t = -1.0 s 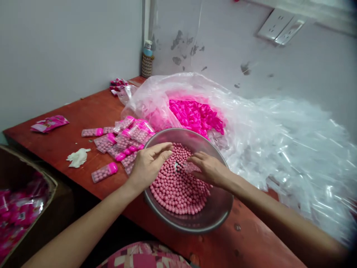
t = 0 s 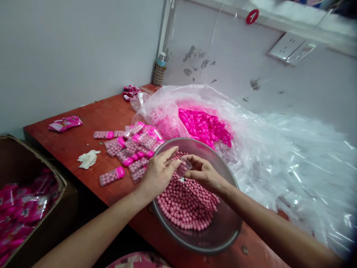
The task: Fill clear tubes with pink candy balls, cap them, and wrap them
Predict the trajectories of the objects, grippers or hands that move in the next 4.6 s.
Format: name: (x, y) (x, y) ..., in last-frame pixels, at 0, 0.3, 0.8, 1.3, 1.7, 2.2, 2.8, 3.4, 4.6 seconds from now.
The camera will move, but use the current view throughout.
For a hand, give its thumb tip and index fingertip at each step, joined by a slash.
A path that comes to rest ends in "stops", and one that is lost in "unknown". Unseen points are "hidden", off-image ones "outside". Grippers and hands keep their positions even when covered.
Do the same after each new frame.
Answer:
clear plastic tube: (182, 167) (188, 166) (188, 163) (186, 166) (189, 165) (197, 173) (189, 165) (188, 164) (185, 167)
left hand: (180, 160)/(180, 148) (189, 169)/(194, 159) (192, 169)/(190, 160) (188, 171)/(190, 164) (188, 171)/(192, 162) (197, 171)/(198, 166) (192, 164)/(192, 161) (191, 163)/(190, 159) (188, 169)/(196, 164)
right hand: (185, 175)/(182, 161) (194, 174)/(191, 166) (188, 184)/(186, 186) (194, 173)/(192, 175) (201, 161)/(196, 155) (226, 144)/(224, 146) (223, 149)/(224, 153) (199, 168)/(194, 163) (200, 174)/(193, 164)

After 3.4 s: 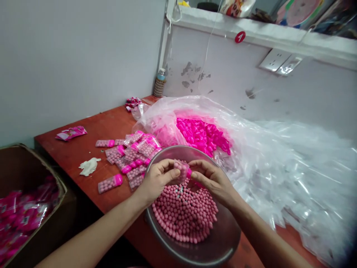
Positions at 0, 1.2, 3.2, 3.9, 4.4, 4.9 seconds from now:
clear plastic tube: hidden hidden hidden (214, 199) (193, 186) (188, 180)
clear plastic tube: hidden hidden hidden (199, 194) (177, 159) (171, 165)
left hand: (182, 169)/(182, 166) (179, 176)/(188, 170) (193, 174)/(188, 163) (203, 194)/(200, 189) (176, 159)/(175, 153) (172, 159)/(173, 154)
right hand: (191, 174)/(187, 170) (190, 180)/(184, 170) (293, 221)/(295, 219) (210, 207)/(205, 187) (199, 185)/(197, 187) (174, 185)/(171, 183)

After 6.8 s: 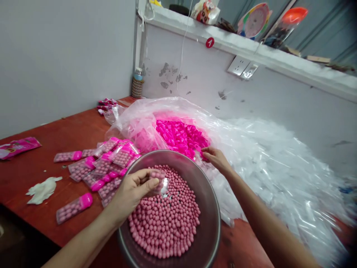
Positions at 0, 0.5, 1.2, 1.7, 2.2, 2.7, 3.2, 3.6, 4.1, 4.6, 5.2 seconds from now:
clear plastic tube: (157, 177) (153, 183) (153, 180) (155, 190) hidden hidden hidden hidden hidden hidden hidden
clear plastic tube: (162, 187) (157, 198) hidden hidden hidden hidden hidden (163, 188) (163, 185) (160, 186) (155, 188)
bright pink cap: hidden (165, 181) (163, 189) (164, 189) (160, 193) (168, 191) (162, 191) hidden hidden hidden hidden
left hand: (161, 179)/(163, 175) (157, 181)/(160, 175) (157, 182)/(161, 177) (161, 192)/(168, 190) (160, 196)/(168, 195) (161, 195)/(170, 185) (161, 193)/(168, 181) (131, 150)/(128, 134) (146, 182)/(148, 172) (146, 183)/(148, 174) (145, 183)/(150, 170)
right hand: (202, 153)/(200, 152) (169, 186)/(166, 185) (165, 184)/(161, 180) (167, 194)/(158, 182) (166, 200)/(154, 188) (179, 181)/(170, 178) (163, 184)/(159, 185) (164, 181)/(171, 183) (166, 186)/(165, 177) (162, 191)/(159, 190) (156, 197)/(154, 180)

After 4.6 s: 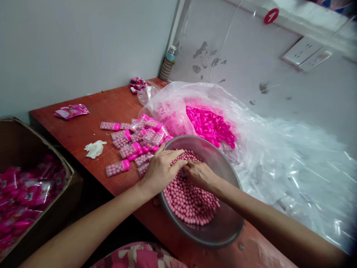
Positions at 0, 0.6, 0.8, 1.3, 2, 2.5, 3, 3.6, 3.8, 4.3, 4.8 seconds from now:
clear plastic tube: (189, 167) (190, 167) (198, 166) (194, 162) (191, 158) (195, 165) (190, 163) (190, 159) (190, 157) (190, 160) (192, 163)
bright pink cap: hidden hidden hidden hidden hidden hidden hidden hidden (224, 147) (213, 146) (202, 156)
left hand: (186, 160)/(187, 153) (187, 160)/(190, 149) (198, 169)/(207, 162) (188, 158)/(188, 146) (188, 159)/(189, 143) (198, 167)/(202, 166) (201, 160)/(197, 155) (201, 155)/(199, 154) (202, 153)/(199, 153) (199, 158)/(200, 157) (202, 166)/(208, 165)
right hand: (188, 172)/(184, 171) (193, 174)/(190, 160) (201, 174)/(196, 161) (196, 176)/(195, 178) (194, 164)/(191, 160) (207, 176)/(201, 168) (230, 138)/(228, 139) (228, 134)/(227, 136) (226, 147)/(219, 146) (211, 156)/(206, 149) (209, 167)/(202, 156)

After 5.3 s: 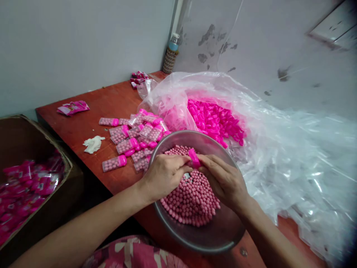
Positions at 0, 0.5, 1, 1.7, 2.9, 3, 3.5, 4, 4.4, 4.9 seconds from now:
clear plastic tube: (183, 184) (180, 206) (178, 191) (178, 191) (178, 200) (177, 201) (178, 195) (180, 187) (203, 175) (201, 171)
bright pink cap: (194, 159) (190, 165) (187, 171) (190, 168) stops
left hand: (193, 166)/(196, 167) (206, 168)/(210, 175) (198, 139)/(203, 142) (147, 158)/(153, 156) (153, 242)/(158, 240) (152, 247)/(159, 248) (154, 248)/(158, 251) (147, 223)/(157, 216) (205, 184)/(213, 173) (205, 177)/(204, 168)
right hand: (201, 169)/(193, 154) (187, 194)/(176, 198) (189, 172)/(187, 177) (192, 174)/(189, 165) (175, 203)/(178, 194) (178, 208)/(177, 197) (199, 183)/(196, 186) (182, 195)/(179, 178) (211, 187)/(207, 166) (221, 194)/(216, 188)

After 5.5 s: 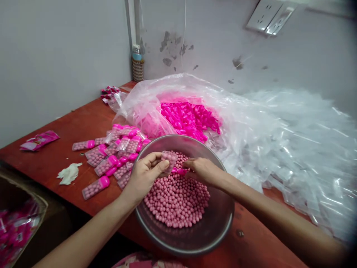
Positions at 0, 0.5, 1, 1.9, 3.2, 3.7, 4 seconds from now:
clear plastic tube: (168, 162) (162, 177) (146, 199) (147, 173) hidden hidden hidden
bright pink cap: (179, 171) (185, 154) (186, 173) (174, 158) hidden hidden hidden
clear plastic tube: hidden hidden hidden hidden hidden (272, 196) (222, 187)
left hand: (172, 162)/(170, 158) (172, 174)/(178, 169) (167, 186)/(177, 184) (167, 168)/(172, 164) unknown
right hand: (187, 173)/(185, 171) (185, 165)/(180, 159) (180, 187)/(185, 190) (167, 178)/(170, 150) (261, 191)/(260, 191) (299, 208)/(293, 199) (242, 186)/(234, 180)

